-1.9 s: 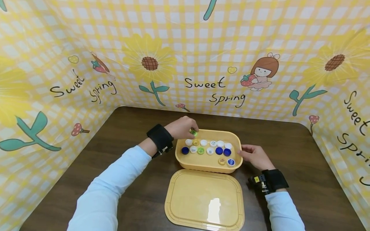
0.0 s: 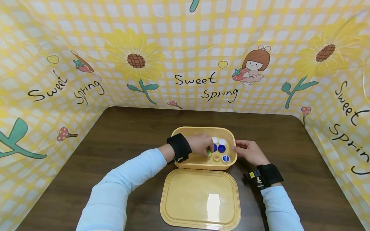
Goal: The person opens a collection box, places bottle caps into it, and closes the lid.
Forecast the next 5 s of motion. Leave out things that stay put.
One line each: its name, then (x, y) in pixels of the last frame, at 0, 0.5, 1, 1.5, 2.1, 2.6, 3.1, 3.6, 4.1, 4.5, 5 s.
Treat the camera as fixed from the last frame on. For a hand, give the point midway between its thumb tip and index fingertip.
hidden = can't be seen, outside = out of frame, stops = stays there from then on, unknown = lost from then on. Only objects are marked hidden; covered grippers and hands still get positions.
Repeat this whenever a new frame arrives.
left hand: (204, 155) (204, 158) (204, 160) (204, 158) (195, 136) (176, 132) (166, 137) (167, 140) (168, 140) (168, 139) (156, 139)

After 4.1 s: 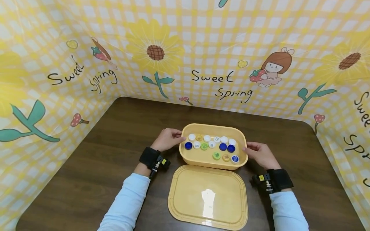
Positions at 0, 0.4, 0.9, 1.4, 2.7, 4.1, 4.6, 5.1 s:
yellow plastic box lid: (208, 196) (208, 196) (208, 196) (208, 196) (210, 193) (214, 190) (220, 165) (220, 144)
left hand: (179, 135) (179, 134) (169, 134) (172, 165) (167, 189) (166, 183) (171, 162) (175, 138)
right hand: (237, 145) (238, 144) (245, 144) (243, 173) (239, 202) (247, 199) (253, 174) (250, 148)

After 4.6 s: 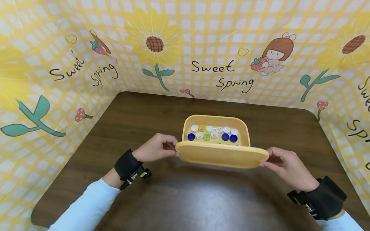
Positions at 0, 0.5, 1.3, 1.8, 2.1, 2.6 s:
yellow plastic box lid: (222, 155) (221, 135) (218, 129) (217, 132) stops
left hand: (174, 153) (177, 130) (183, 119) (180, 127) stops
right hand: (254, 162) (251, 138) (244, 124) (241, 129) (240, 129) (239, 132)

